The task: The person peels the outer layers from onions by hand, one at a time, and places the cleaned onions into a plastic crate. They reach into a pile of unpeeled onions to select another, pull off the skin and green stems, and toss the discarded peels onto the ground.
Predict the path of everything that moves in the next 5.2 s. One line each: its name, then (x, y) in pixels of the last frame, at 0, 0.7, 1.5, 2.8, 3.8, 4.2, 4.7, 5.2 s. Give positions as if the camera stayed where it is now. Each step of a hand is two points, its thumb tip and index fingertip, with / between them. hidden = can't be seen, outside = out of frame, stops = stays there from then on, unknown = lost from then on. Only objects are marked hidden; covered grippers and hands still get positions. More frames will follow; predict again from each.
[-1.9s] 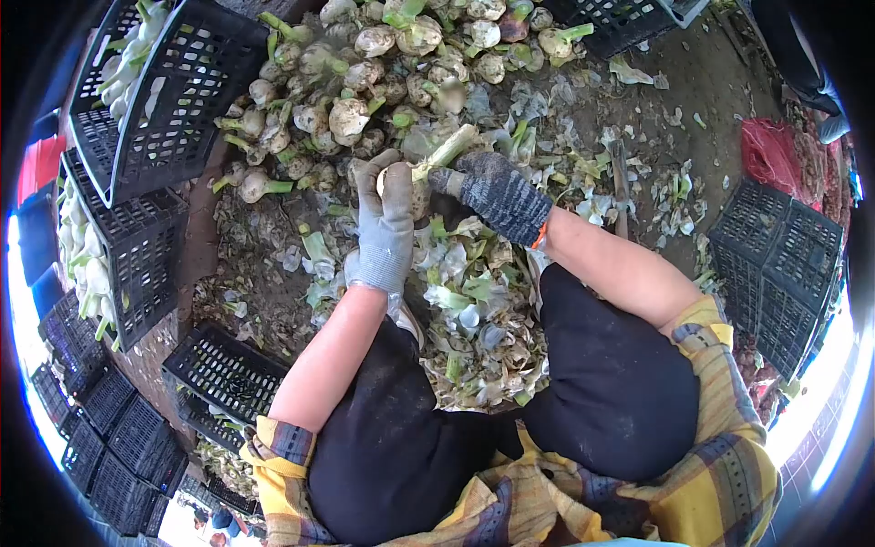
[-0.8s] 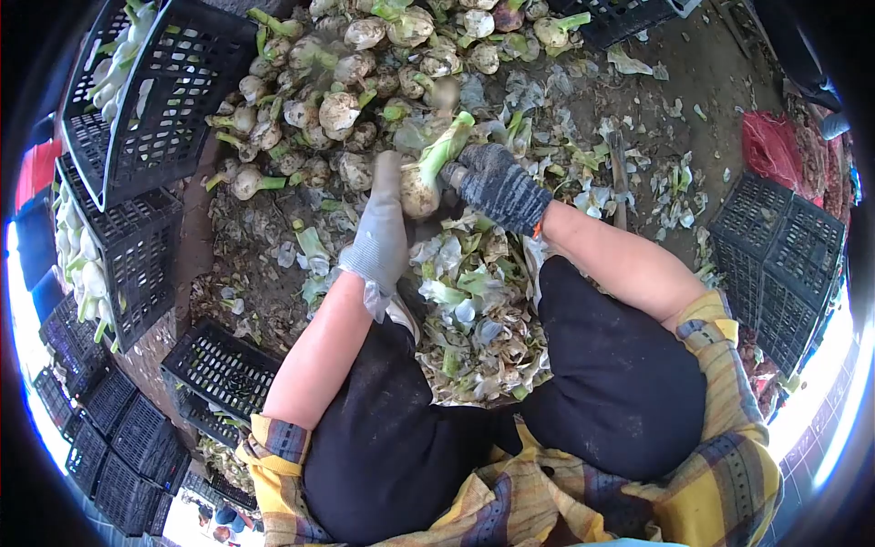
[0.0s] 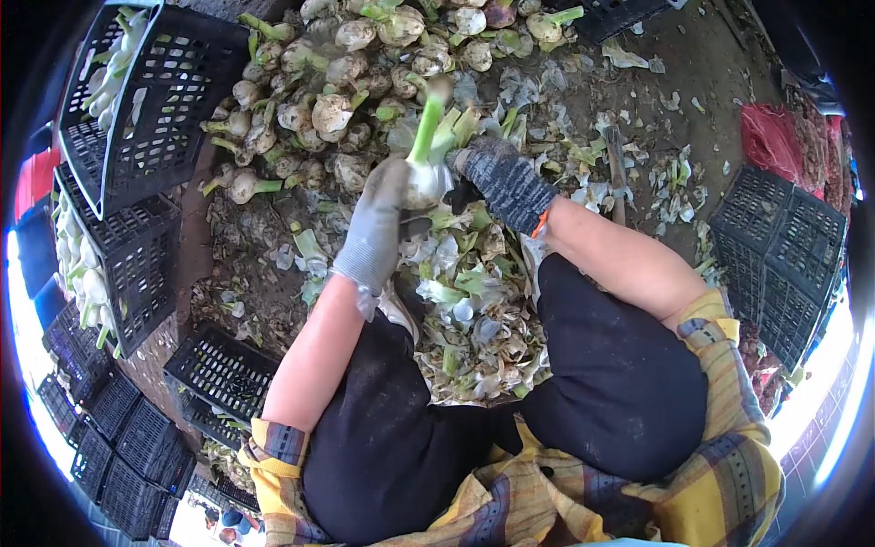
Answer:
onion with long green stem: (425, 179) (407, 178) (421, 211) (417, 206) (415, 201) (414, 198) (381, 192) (232, 135)
small paring knife: (453, 160) (448, 173) (442, 190) (439, 193) (439, 191) (440, 178) (476, 135) hidden
left hand: (407, 165)/(411, 163) (388, 156)/(397, 154) (402, 172)/(403, 166) (393, 163)/(417, 172) (403, 166)/(401, 163) (397, 170)/(390, 165) (357, 171)/(378, 162) (194, 152)/(228, 116)
right hand: (458, 170)/(454, 171) (476, 140)/(460, 139) (439, 190)/(442, 181) (441, 190)/(433, 198) (441, 186)/(431, 196) (443, 184)/(439, 187) (475, 136)/(468, 138) (466, 177)/(464, 157)

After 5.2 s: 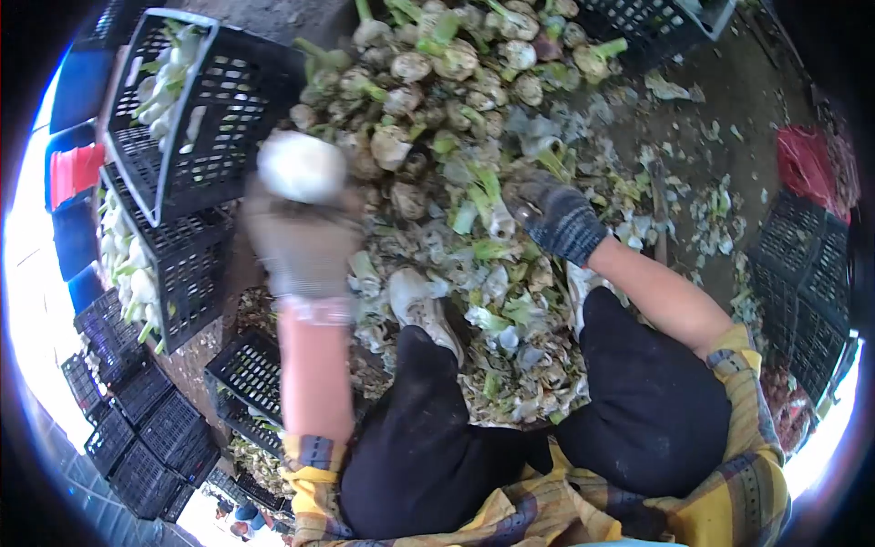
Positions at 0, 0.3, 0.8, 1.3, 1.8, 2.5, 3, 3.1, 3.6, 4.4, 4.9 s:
small onion with thin stem: hidden hidden hidden hidden (454, 208) (464, 212) (464, 223) stops
small paring knife: hidden hidden hidden hidden (488, 205) (477, 209) (480, 221) (483, 222) (494, 209) (499, 208) (497, 215)
left hand: (264, 181)/(297, 148) (306, 176)/(331, 162) (481, 261)/(475, 228) (476, 292)/(474, 284) (441, 198)/(440, 180) (454, 204)/(454, 185) (450, 206)/(454, 195) (449, 203)/(455, 194) (458, 203)/(463, 197) (456, 210)/(471, 204) (455, 205)/(469, 203)
right hand: (519, 213)/(517, 194) (506, 221)/(508, 176) (522, 319)/(514, 301) (513, 163)/(510, 148) (492, 205)/(484, 184) (474, 210)/(479, 212) (478, 226)/(493, 221) (481, 230)/(494, 221) (489, 211)/(501, 210) (496, 214)/(495, 217) (497, 220)/(492, 223)

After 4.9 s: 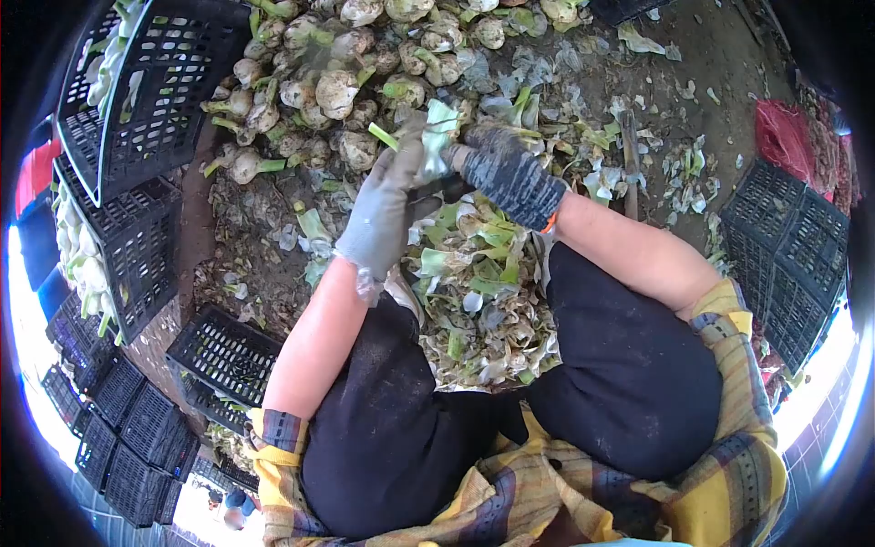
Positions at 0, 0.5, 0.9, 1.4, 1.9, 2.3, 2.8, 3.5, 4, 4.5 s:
small onion with thin stem: (421, 163) (389, 156) (399, 173) (407, 169) (411, 172) (401, 164) (382, 164) (427, 168) hidden hidden
small paring knife: (453, 156) (439, 165) (428, 172) (435, 149) (435, 169) (443, 137) (440, 169) (447, 152) outside (456, 133)
left hand: (404, 145)/(421, 144) (362, 138)/(386, 129) (371, 135)/(400, 144) (381, 135)/(407, 142) (400, 142)/(407, 141) (372, 137)/(391, 137) (356, 144)/(383, 144) (411, 154)/(420, 149) (404, 172)/(406, 170) (372, 152)/(338, 131)
right hand: (452, 161)/(446, 165) (496, 112)/(483, 115) (426, 171)/(420, 172) (460, 147)/(445, 148) (439, 169)/(430, 164) (471, 125)/(464, 115) (437, 163)/(439, 139) (449, 141)/(426, 159) outside (452, 132)/(448, 124)

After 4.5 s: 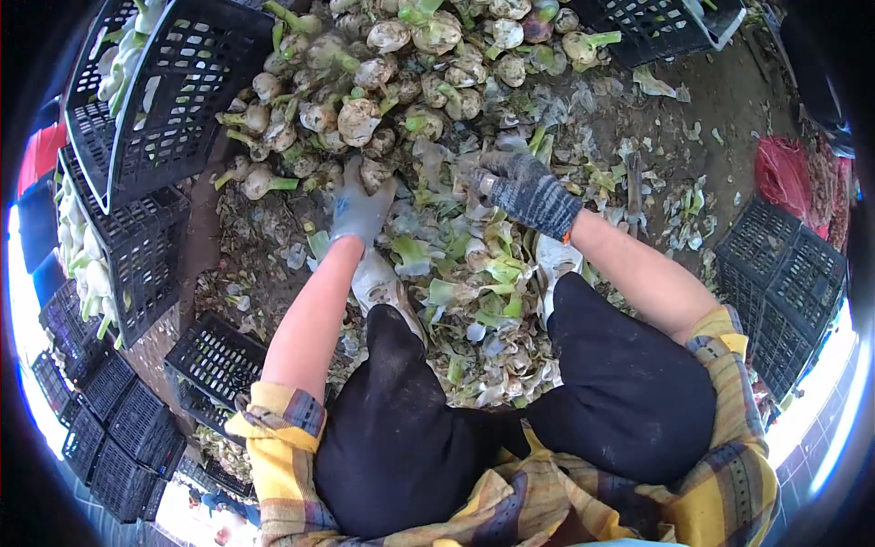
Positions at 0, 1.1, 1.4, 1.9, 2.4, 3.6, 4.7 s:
large onion with thick stem: (375, 174) (452, 223) (447, 233) (449, 253) (520, 507) outside (438, 533)
small paring knife: (477, 179) (473, 204) (479, 213) (492, 217) (589, 374) hidden (505, 534)
left hand: (389, 184)/(356, 159) (468, 224)/(436, 183) (452, 213)/(431, 187) (416, 207)/(461, 216) (548, 535)/(493, 416) outside (409, 529)/(411, 470)
right hand: (474, 179)/(469, 168) (475, 217)/(470, 211) (481, 225)/(475, 219) (486, 220)/(474, 218) (596, 393)/(565, 365) outside (491, 546)/(482, 517)

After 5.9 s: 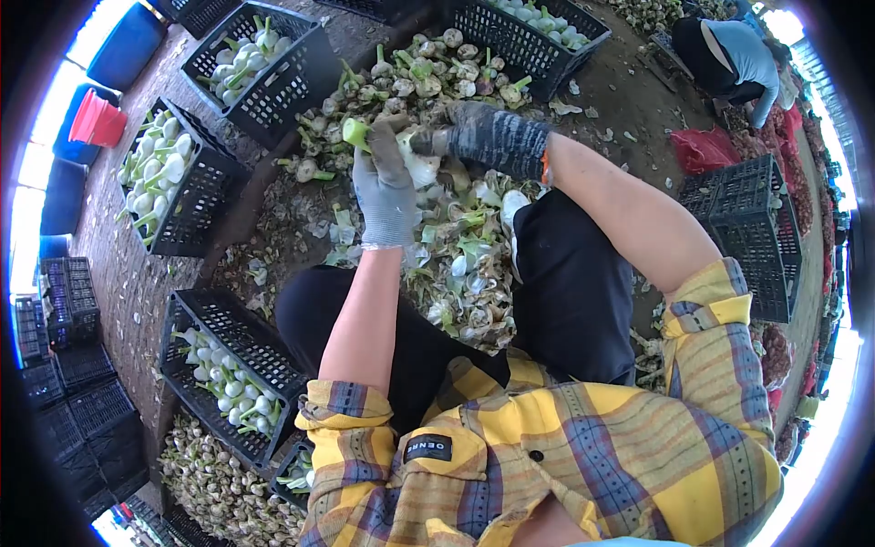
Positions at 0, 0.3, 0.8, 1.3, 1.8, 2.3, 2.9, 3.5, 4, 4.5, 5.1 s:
large onion with thick stem: (416, 160) (404, 155) (392, 153) (403, 153) (404, 151) (397, 150) (381, 166) (392, 154) (388, 166) (393, 167) (398, 164)
small paring knife: (425, 142) (426, 123) (451, 137) (427, 128) (439, 137) (435, 119) (427, 162) (412, 132) (418, 168) (417, 162) (423, 147)
left hand: (369, 131)/(399, 124) (351, 128)/(382, 121) (329, 142)/(370, 127) (361, 140)/(377, 124) (366, 133)/(376, 118) (360, 133)/(368, 123) (348, 147)/(374, 132) (362, 131)/(374, 123) (353, 141)/(383, 135) stops
right hand: (416, 147)/(431, 150) (423, 125)/(425, 144) (439, 133)/(445, 122) (424, 132)/(418, 134) (432, 137)/(433, 140) (447, 108)/(461, 104) (420, 171)/(407, 157) (407, 124)/(404, 146) (408, 167)/(413, 158) (414, 166)/(427, 152) (413, 142)/(420, 159)

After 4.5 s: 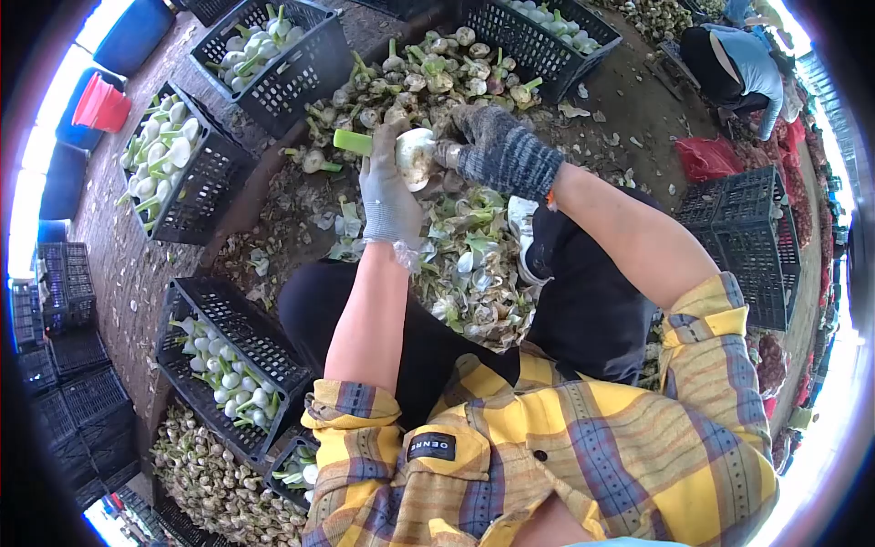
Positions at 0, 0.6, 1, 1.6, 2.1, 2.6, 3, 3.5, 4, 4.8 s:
large onion with thick stem: (414, 157) (419, 155) (429, 160) (413, 160) (426, 169) (425, 174) (436, 171) (427, 175) (400, 170) (403, 175)
small paring knife: (440, 153) (448, 138) (450, 148) (448, 163) (456, 156) hidden hidden hidden (430, 179) (440, 183)
left hand: (380, 127)/(406, 125) (379, 126)/(408, 123) (391, 131)/(415, 126) (364, 135)/(409, 135) (396, 138)/(424, 143) (392, 139)/(415, 133) (399, 141)/(424, 139) (377, 146)/(423, 144) (358, 147)/(402, 142) (357, 146)/(395, 144)
right hand: (437, 156)/(449, 144) (439, 132)/(442, 150) (442, 149)/(436, 157) (440, 154)/(441, 147) (462, 135)/(447, 113) (415, 118)/(415, 114) (437, 105)/(438, 111) (456, 100)/(457, 107) (441, 167)/(436, 141) (441, 182)/(424, 156)

